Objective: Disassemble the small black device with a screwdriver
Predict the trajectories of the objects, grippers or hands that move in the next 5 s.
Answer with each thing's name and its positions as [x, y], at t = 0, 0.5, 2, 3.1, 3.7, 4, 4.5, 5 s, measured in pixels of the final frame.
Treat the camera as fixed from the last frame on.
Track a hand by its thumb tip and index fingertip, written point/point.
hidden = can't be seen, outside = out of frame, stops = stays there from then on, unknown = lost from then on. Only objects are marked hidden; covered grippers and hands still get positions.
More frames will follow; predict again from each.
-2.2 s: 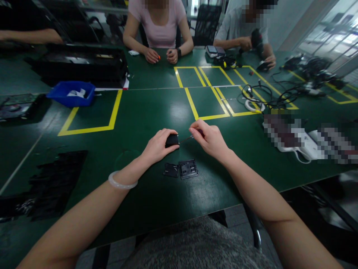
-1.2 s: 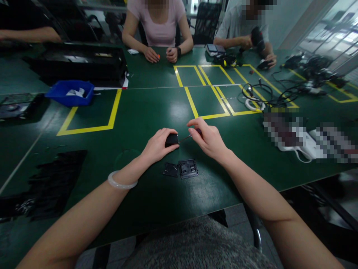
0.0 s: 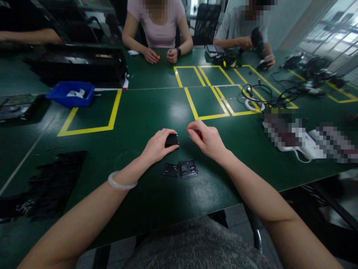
small precision screwdriver: [191, 136] [191, 136] [196, 133] [195, 134] [195, 132] [194, 128] [195, 127] [198, 130]
left hand: [178, 146]/[177, 136] [177, 146]/[176, 136] [177, 142]/[176, 140] [171, 167]/[171, 165] [186, 178]/[184, 161] [189, 178]/[190, 164] [175, 149]/[173, 135] [181, 151]/[182, 139]
right hand: [188, 131]/[187, 131] [190, 133]/[185, 127] [197, 127]/[194, 128] [196, 127]/[193, 129] [196, 127]/[194, 129] [195, 126]/[195, 128] [194, 125]/[196, 126] [196, 124]/[198, 129]

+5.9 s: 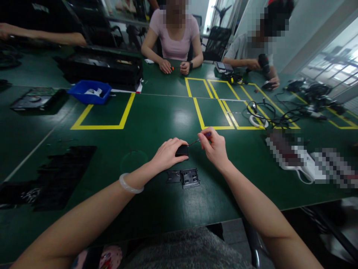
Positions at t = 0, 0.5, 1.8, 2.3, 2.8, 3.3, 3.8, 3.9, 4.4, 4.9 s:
right hand: [199, 134]/[200, 139] [195, 130]/[197, 133] [190, 131]/[191, 130] [189, 131]/[191, 131] [202, 135]/[202, 139] [203, 136]/[202, 142] [204, 138]/[201, 141] [205, 138]/[201, 137] [205, 137]/[202, 135] [204, 137]/[204, 138]

